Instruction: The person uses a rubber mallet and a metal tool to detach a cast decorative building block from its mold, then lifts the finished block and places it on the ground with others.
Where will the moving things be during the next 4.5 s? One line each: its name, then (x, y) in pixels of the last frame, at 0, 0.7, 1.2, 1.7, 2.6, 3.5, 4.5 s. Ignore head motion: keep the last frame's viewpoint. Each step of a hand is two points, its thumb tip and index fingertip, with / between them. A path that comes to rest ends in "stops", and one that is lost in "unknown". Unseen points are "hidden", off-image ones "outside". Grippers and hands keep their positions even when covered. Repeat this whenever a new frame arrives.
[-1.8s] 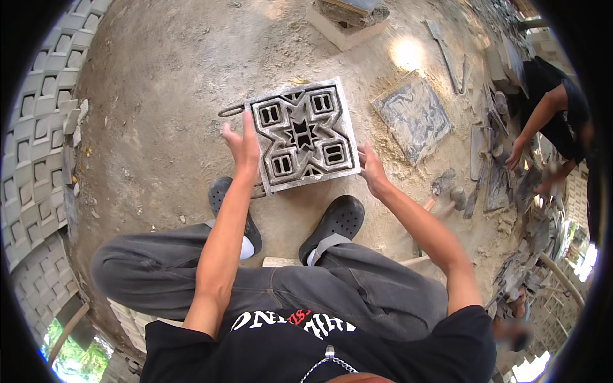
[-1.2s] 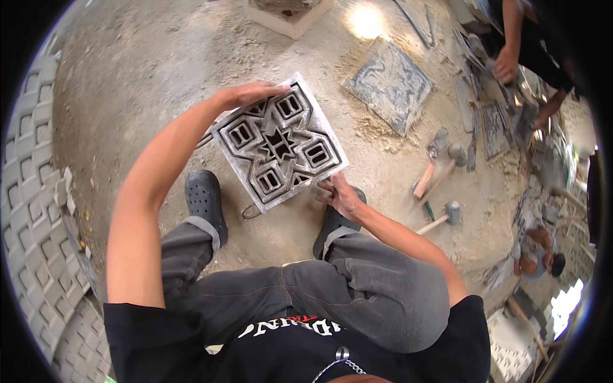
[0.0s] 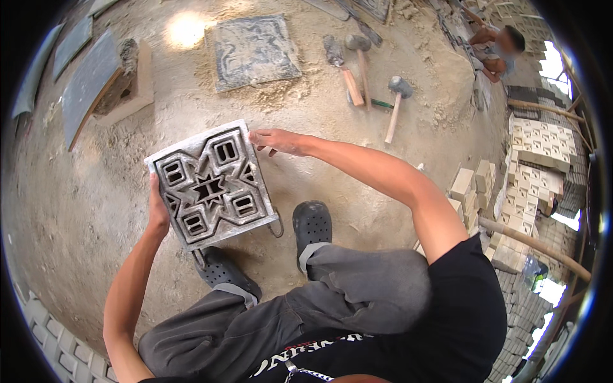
patterned metal block mold: (210, 188) (207, 187) (211, 183) (212, 179) (209, 182) (207, 189) (211, 171)
rubber mallet with pale wooden handle: (397, 103) (397, 96) (339, 124) (253, 144) (208, 201) (337, 120) (205, 250)
left hand: (153, 174)/(175, 167) (164, 176)/(134, 163) (235, 210)/(198, 170) (211, 213)/(171, 175) (213, 239)/(159, 202) (238, 223)/(213, 174) (202, 245)/(176, 223)
right hand: (251, 136)/(250, 142) (392, 106)/(391, 115) (348, 167)/(355, 173) (290, 185)/(305, 182) (259, 234)/(270, 215) (347, 160)/(352, 162) (254, 235)/(251, 224)

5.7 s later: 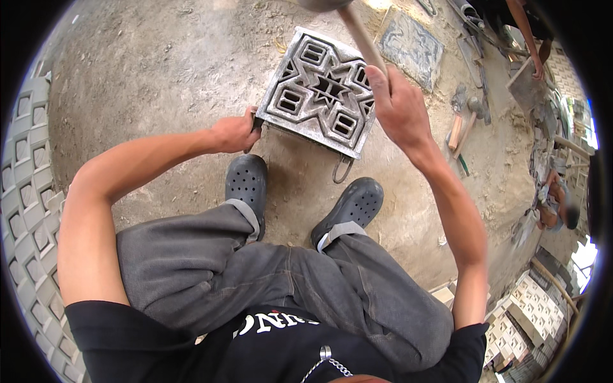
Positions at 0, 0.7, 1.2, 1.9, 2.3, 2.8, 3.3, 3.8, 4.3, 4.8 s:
rubber mallet with pale wooden handle: (352, 27) (385, 91) (433, 141) (460, 196) (439, 185) stops
left hand: (258, 129)/(245, 106) (258, 130)/(249, 106) (256, 119)/(251, 84) (313, 114)/(324, 91) (312, 91)/(316, 86) (320, 64)/(321, 56) (323, 62)/(327, 54) (325, 119)/(329, 58) (327, 120)/(329, 58) (328, 121)/(335, 62)
right hand: (368, 71)/(372, 88) (381, 146)/(387, 151) (426, 174)/(422, 185) (448, 191)/(440, 202) (411, 119)/(414, 127) (351, 99)/(341, 93) (346, 89)/(352, 92) (344, 105)/(345, 95) (344, 111)/(349, 98) (363, 131)/(362, 129)

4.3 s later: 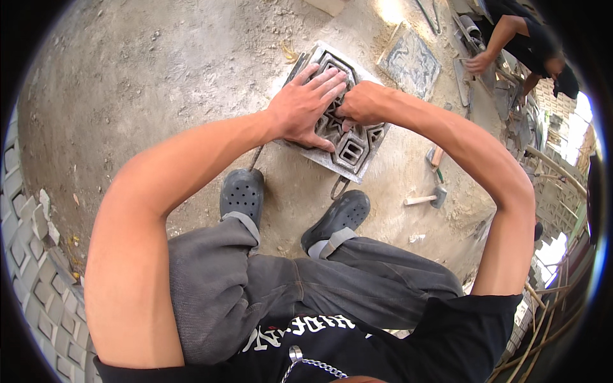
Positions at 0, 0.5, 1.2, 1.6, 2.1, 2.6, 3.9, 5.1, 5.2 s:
patterned metal block mold: (330, 113) (340, 112) (335, 108) (333, 108) (330, 115) (332, 116) (321, 104) (310, 106) (309, 107)
left hand: (333, 143)/(343, 80) (333, 143)/(348, 84) (340, 168)/(360, 115) (340, 169)/(361, 114) (338, 168)/(363, 122) (342, 168)/(363, 123) (339, 145)/(355, 120) (318, 162)/(321, 170) (318, 163)/(323, 171)
right hand: (347, 132)/(351, 117) (365, 155)/(362, 150) (349, 151)/(359, 148) (346, 153)/(351, 154) (335, 161)/(342, 156) (363, 176)/(364, 174) (319, 165)/(319, 168) (327, 178)/(329, 177) (328, 180)/(330, 178)

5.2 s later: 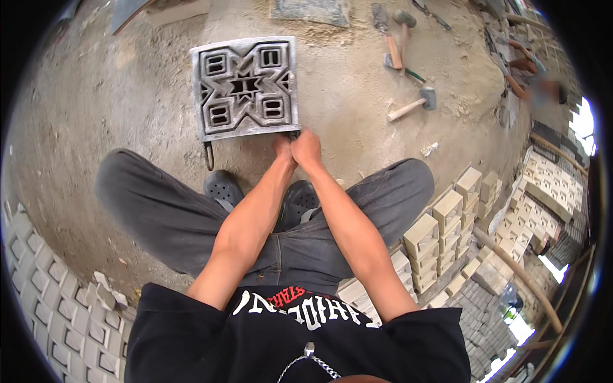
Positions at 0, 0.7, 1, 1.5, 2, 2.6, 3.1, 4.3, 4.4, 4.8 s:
rectangular metal core insert: (273, 109) (273, 109) (273, 109) (273, 109) (273, 109) (273, 104) (279, 108) (362, 70) (364, 75) (356, 98)
left hand: (282, 129)/(291, 133) (188, 147)/(196, 154) (194, 145)/(207, 142) (196, 145)/(207, 154) (220, 146)/(221, 146) (222, 124)/(217, 115) (281, 129)/(260, 81) (273, 129)/(253, 78) (271, 128)/(252, 77) (260, 119)/(233, 71)
right hand: (292, 140)/(296, 137) (211, 149)/(219, 152) (208, 149)/(204, 146) (209, 147)/(219, 139) (272, 129)/(276, 129) (287, 107)/(287, 108) (286, 112)/(288, 111) (370, 72)/(372, 76) (366, 84)/(366, 87) (344, 122)/(346, 123)

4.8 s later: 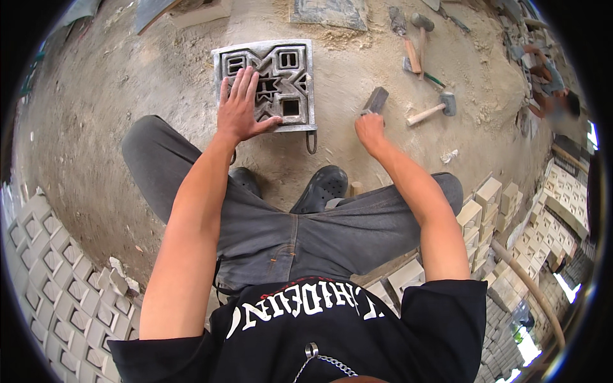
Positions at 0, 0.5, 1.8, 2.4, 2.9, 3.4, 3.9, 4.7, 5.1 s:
rectangular metal core insert: (375, 101) (373, 94) (353, 70) stops
rectangular metal core insert: (288, 59) (288, 59) (288, 59) (288, 60) (291, 60) (294, 56) (354, 30) (340, 74) (345, 92)
right hand: (364, 125)/(366, 126) (368, 114)/(369, 115) (350, 78)/(362, 79) (296, 62)/(304, 65) (301, 62)/(308, 62) (304, 58)/(314, 60) (379, 35)/(379, 51) (350, 92)/(345, 92) (359, 88)/(364, 89)

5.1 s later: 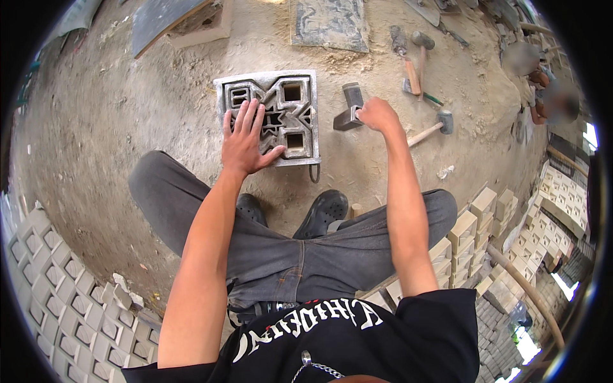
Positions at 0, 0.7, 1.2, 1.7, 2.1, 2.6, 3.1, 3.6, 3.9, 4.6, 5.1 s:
rectangular metal core insert: (347, 120) (340, 92) (354, 95) stops
left hand: (282, 146)/(260, 105) (283, 146)/(261, 105) (284, 146)/(252, 103) (277, 161)/(237, 109) unknown
right hand: (360, 113)/(364, 113) (349, 108)/(350, 110) (297, 108)/(297, 107) (329, 100)/(328, 99) (316, 115)/(320, 115) (314, 112)/(321, 111) (321, 119)/(319, 99) (316, 124)/(310, 98) (312, 123)/(306, 100) (326, 150)/(329, 145) (322, 157)/(323, 151)

